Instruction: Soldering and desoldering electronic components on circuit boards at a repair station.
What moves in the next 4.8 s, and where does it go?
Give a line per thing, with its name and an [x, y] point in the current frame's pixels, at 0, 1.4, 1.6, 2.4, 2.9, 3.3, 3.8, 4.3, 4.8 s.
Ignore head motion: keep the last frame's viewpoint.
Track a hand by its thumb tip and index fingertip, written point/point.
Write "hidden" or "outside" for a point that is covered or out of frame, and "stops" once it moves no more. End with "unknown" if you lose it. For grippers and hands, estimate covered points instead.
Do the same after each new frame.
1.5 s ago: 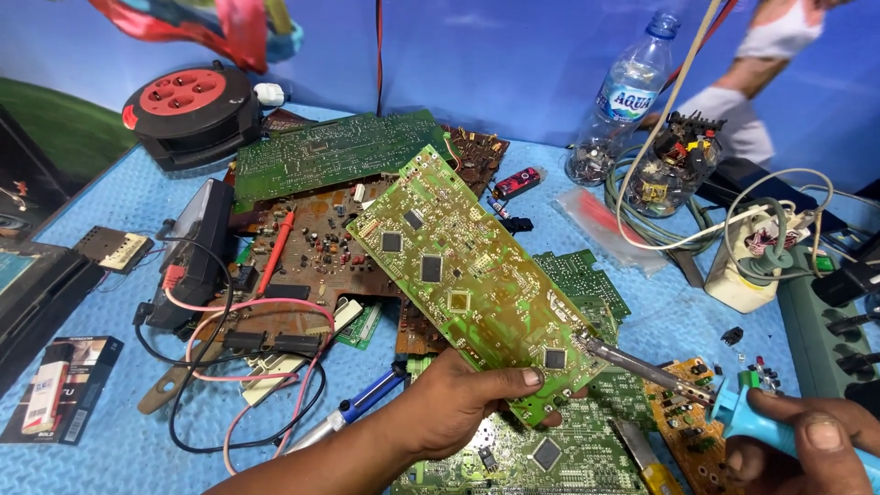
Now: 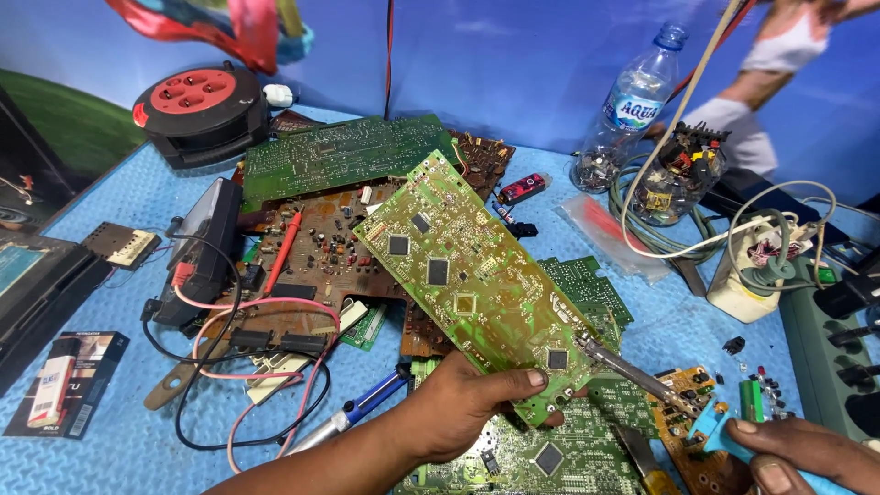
long yellow-green circuit board: [481, 286] [481, 286] [484, 288] [476, 287] [478, 287] [478, 287] [480, 289] [596, 462] [622, 484]
blue-handled soldering iron: [711, 425] [714, 427] [723, 428] [753, 420] [754, 416] [756, 417] [760, 399] [689, 363] [673, 367]
left hand: [538, 377]/[552, 358] [540, 378]/[552, 353] [540, 381]/[552, 348] [539, 377]/[555, 358] [540, 375]/[556, 356] [539, 372]/[562, 358] [543, 378]/[562, 372] outside/[632, 431] outside/[661, 482]
right hand: [764, 470]/[738, 416] [772, 472]/[746, 418] [783, 471]/[753, 418] [819, 453]/[787, 409] [812, 446]/[785, 408] [820, 449]/[790, 407] [822, 433]/[796, 391] [689, 433]/[690, 371] [674, 444]/[686, 373]

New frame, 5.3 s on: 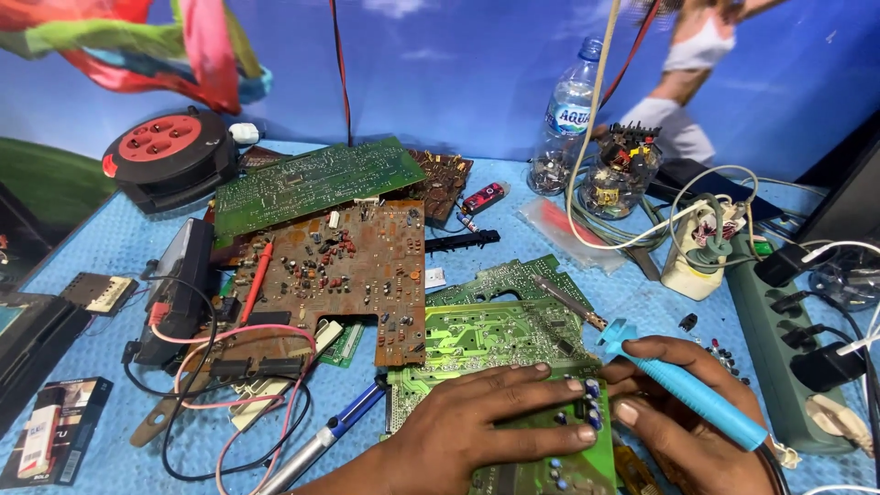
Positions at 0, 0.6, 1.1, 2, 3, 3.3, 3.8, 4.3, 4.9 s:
long yellow-green circuit board: [546, 443] [411, 315] [441, 302] [422, 292] [413, 291] [412, 291] [410, 295] [413, 293] [426, 294]
blue-handled soldering iron: [617, 340] [642, 327] [638, 331] [687, 365] outside outside [645, 433] [603, 415] [601, 412]
red and blue solder spool: hidden hidden hidden outside outside outside [597, 483] [574, 461] [565, 458]
left hand: outside/[583, 432] [503, 381]/[499, 410] [509, 377]/[520, 358] [485, 350]/[502, 362] [489, 356]/[497, 369] [488, 360]/[493, 370] [487, 362]/[497, 361] [488, 361]/[500, 364] [495, 372]/[512, 369]
right hand: [626, 408]/[630, 347] [646, 393]/[650, 337] [637, 392]/[646, 342] [737, 383]/[712, 358] outside outside outside/[611, 447] [553, 493]/[575, 432] [543, 486]/[575, 426]

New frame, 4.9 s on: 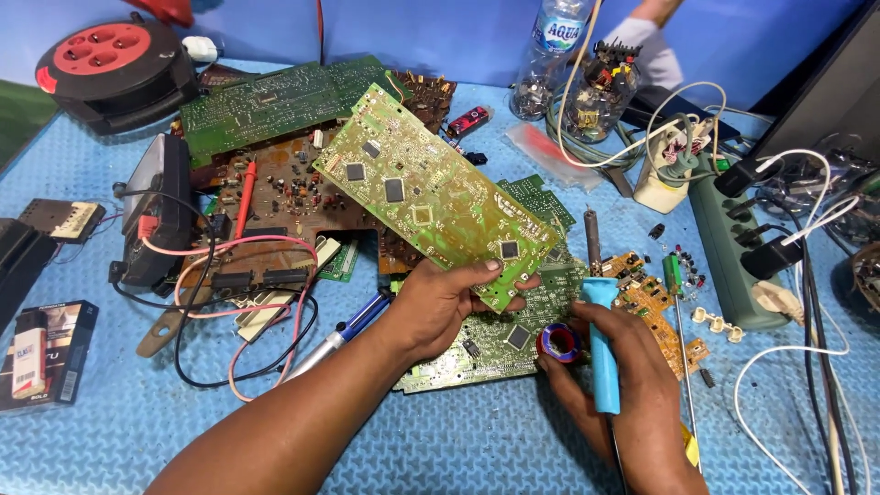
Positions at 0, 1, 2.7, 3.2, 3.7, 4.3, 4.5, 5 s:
blue-handled soldering iron: [598, 292] [757, 458] hidden [710, 480] [693, 440] [612, 310] [611, 312] [638, 313]
right hand: [546, 359]/[575, 306] [816, 489]/[786, 452] unknown

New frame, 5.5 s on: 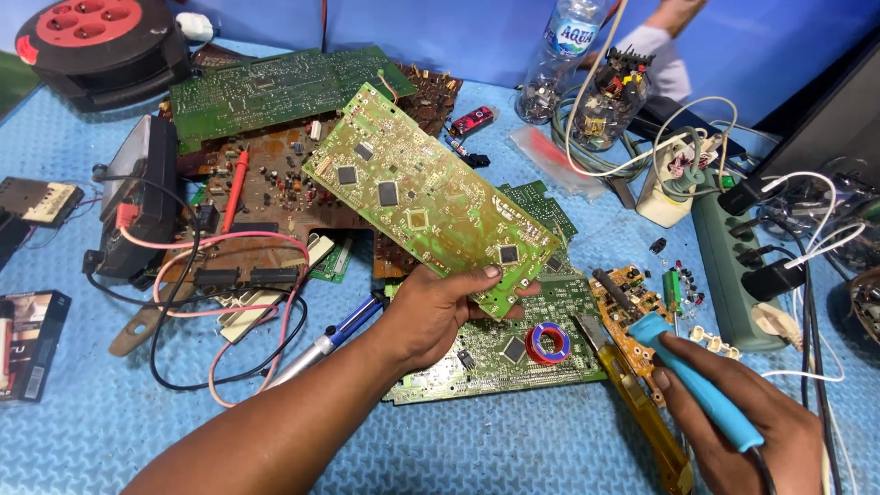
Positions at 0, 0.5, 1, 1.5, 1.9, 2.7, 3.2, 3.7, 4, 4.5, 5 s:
blue-handled soldering iron: [649, 330] [650, 321] [659, 301] [671, 293] [658, 290] [661, 286] [745, 438] [713, 459] stops
right hand: [652, 383]/[655, 340] [672, 346]/[675, 321] [692, 307]/[687, 305] [717, 285]/[703, 299] [698, 276]/[686, 293] [710, 262]/[692, 293] [831, 446]/[798, 445] [784, 457]/[740, 447] [778, 452]/[732, 453] [781, 448]/[739, 445] [781, 449]/[740, 445]

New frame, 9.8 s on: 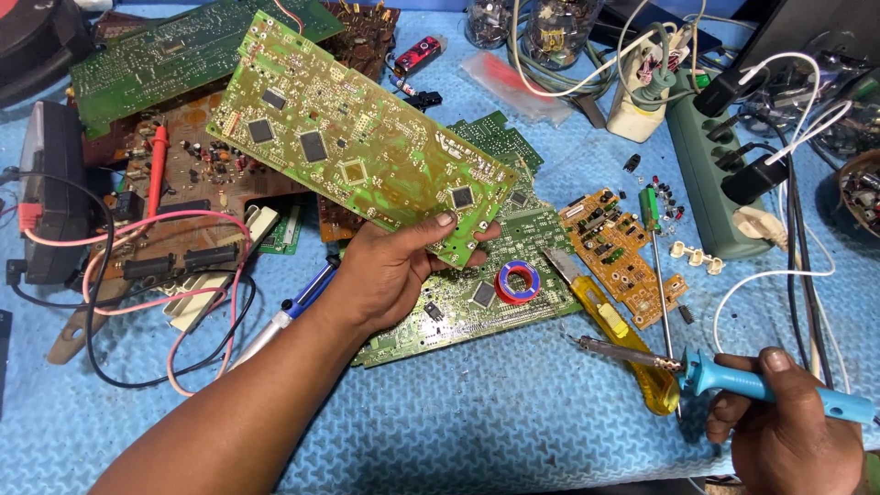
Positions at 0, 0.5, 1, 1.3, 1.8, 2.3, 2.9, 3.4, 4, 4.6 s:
long yellow-green circuit board: [362, 142] [361, 143] [360, 141] [361, 142] [360, 141] [363, 143] [368, 148] [364, 146] [355, 152] [359, 163]
blue-handled soldering iron: [694, 371] [694, 372] [695, 370] [695, 371] [693, 370] [835, 327] [698, 191] [670, 240] [656, 264] [652, 255]
left hand: [454, 218]/[463, 194] [453, 219]/[460, 191] [453, 218]/[462, 191] [452, 219]/[463, 193] [453, 218]/[464, 194] [454, 224]/[466, 187] [452, 213]/[470, 217] [448, 201]/[476, 212] [443, 205]/[465, 197] [442, 202]/[455, 215]
right hand: [772, 356]/[721, 363] [771, 354]/[721, 361] [772, 353]/[718, 360] [771, 354]/[715, 364] [771, 353]/[715, 361] [878, 324]/[825, 302] [773, 213]/[739, 177] unknown

